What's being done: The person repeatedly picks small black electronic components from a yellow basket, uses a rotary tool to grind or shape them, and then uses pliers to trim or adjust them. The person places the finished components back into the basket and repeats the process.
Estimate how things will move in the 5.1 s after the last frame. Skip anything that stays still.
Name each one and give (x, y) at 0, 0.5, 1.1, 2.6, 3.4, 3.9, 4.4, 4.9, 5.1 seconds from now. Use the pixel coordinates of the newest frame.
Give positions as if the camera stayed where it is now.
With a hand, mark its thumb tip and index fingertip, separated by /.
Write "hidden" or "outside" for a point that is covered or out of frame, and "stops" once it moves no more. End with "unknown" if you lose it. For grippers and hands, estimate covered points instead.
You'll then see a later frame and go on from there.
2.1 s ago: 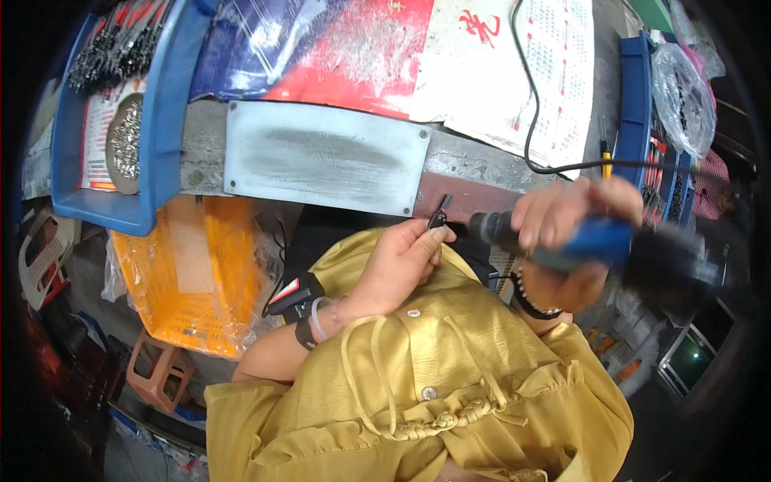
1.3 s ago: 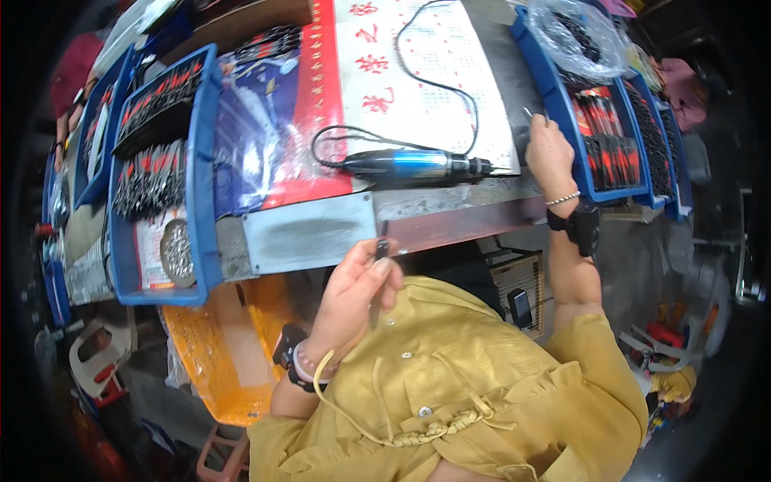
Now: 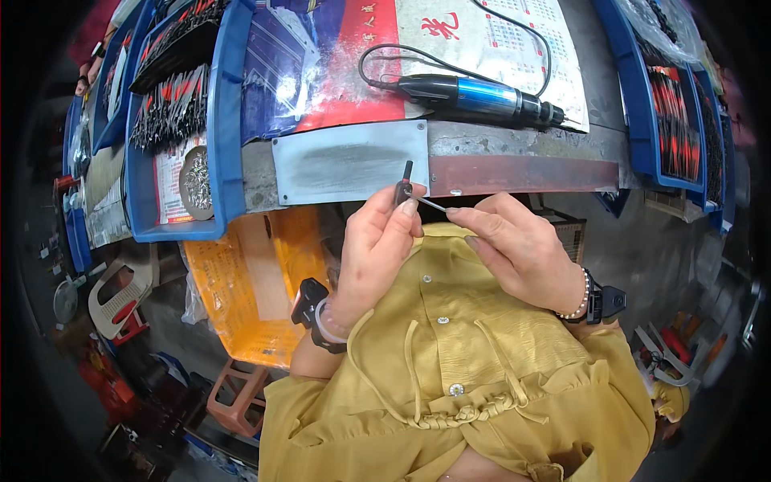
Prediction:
small yellow-handled screwdriver: (458, 214) (455, 214) (447, 218) (437, 211) (447, 213) (444, 203) (442, 207) (456, 206) (576, 130)
black and red drawing compass: (402, 201) (395, 203) (390, 199) (384, 198) (389, 200) (386, 197) (392, 196) (398, 196) (390, 202)
left hand: (411, 204)/(425, 192) (397, 204)/(392, 182) (396, 200)/(392, 182) (397, 197)/(402, 203) (401, 202)/(409, 200) (396, 195)/(393, 194) (403, 196)/(401, 187) (410, 197)/(409, 185) (397, 201)/(408, 178)
right hand: (483, 241)/(458, 211) (456, 211)/(444, 198) (438, 226)/(430, 202) (464, 233)/(447, 203) (465, 233)/(453, 203) (448, 212)/(439, 190) (445, 221)/(428, 198) (454, 218)/(437, 205) (573, 140)/(574, 110)

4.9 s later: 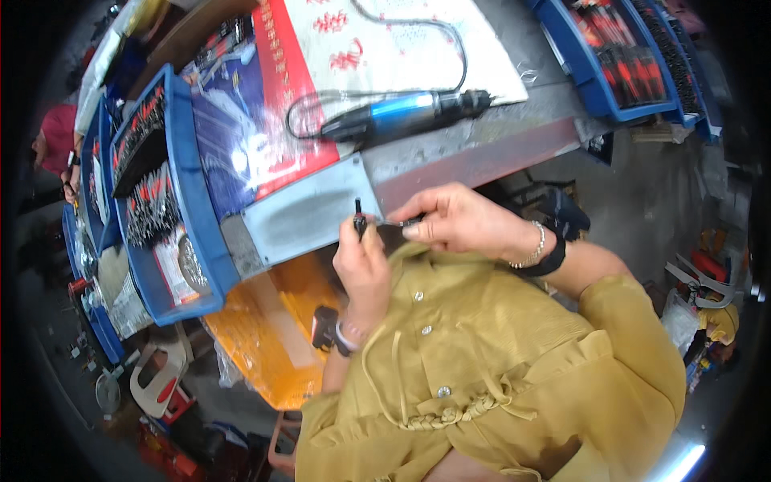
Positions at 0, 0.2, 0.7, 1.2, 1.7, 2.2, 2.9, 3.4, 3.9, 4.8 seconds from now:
small yellow-handled screwdriver: (410, 223) (505, 104) (522, 54) stops
black and red drawing compass: (360, 229) (349, 238) (394, 237) (403, 252) (396, 250) (396, 260) (394, 267) (386, 253) (387, 264) (371, 267)
left hand: (370, 226)/(368, 216) (353, 236)/(360, 212) (391, 234)/(403, 223) (397, 258)/(400, 253) (390, 255)/(395, 249) (390, 265)/(395, 261) (390, 269)/(397, 260) (383, 257)/(389, 244) (381, 272)/(385, 264) (358, 265)/(379, 246)
right hand: (410, 236)/(394, 227) (506, 116)/(496, 84) (420, 254)/(418, 247) (403, 284)/(424, 289) (391, 279)/(409, 288) (393, 291)/(413, 298) (396, 295)/(417, 301) (386, 277)/(395, 286) (382, 291)/(393, 300) (396, 266)/(396, 274)

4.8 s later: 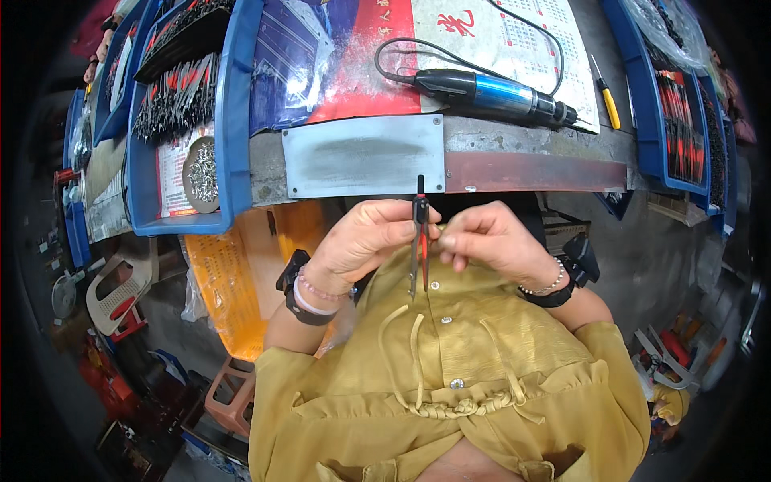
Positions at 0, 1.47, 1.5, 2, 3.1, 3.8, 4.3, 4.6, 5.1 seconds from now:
black and red drawing compass: (420, 234) (412, 251) (413, 252) (412, 257) (298, 280) (289, 273) (342, 315) (345, 263) (365, 265)
left hand: (411, 227)/(431, 215) (426, 253)/(421, 223) (427, 253)/(423, 223) (425, 262)/(435, 246) (293, 251)/(311, 231) (287, 251)/(288, 237) (301, 314)/(361, 270) (359, 269)/(350, 238) (380, 277)/(359, 253)
right hand: (444, 241)/(439, 249) (441, 210)/(439, 221) (440, 211)/(441, 222) (424, 224)/(435, 234) (391, 156)/(389, 150) (338, 284)/(337, 273) (395, 268)/(371, 266) (366, 252)/(364, 248) (373, 261)/(384, 257)

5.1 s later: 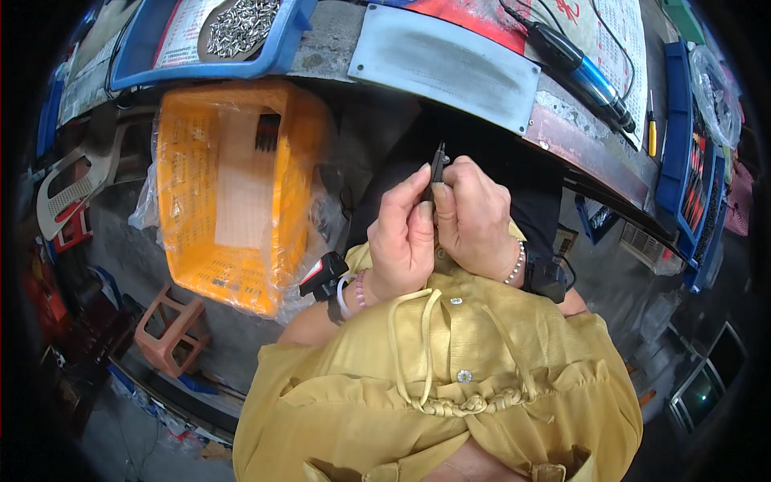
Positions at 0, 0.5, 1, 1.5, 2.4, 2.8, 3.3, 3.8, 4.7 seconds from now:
black and red drawing compass: (435, 178) (457, 184) (395, 207) (220, 189) (260, 136) stops
left hand: (428, 205)/(418, 166) (447, 217)/(448, 174) (389, 279)/(424, 179) (243, 150)/(253, 142) (267, 126)/(263, 123) (266, 123)/(265, 123) (261, 126)/(259, 126) (243, 147)/(243, 144) (254, 132)/(255, 133)
right hand: (431, 181)/(446, 181) (457, 180)/(465, 171) (454, 126)/(451, 148) (512, 100)/(507, 91) (513, 94)/(516, 92) (515, 94)/(519, 95) (507, 92)/(512, 96) (502, 90)/(506, 92) (514, 87)/(519, 91)

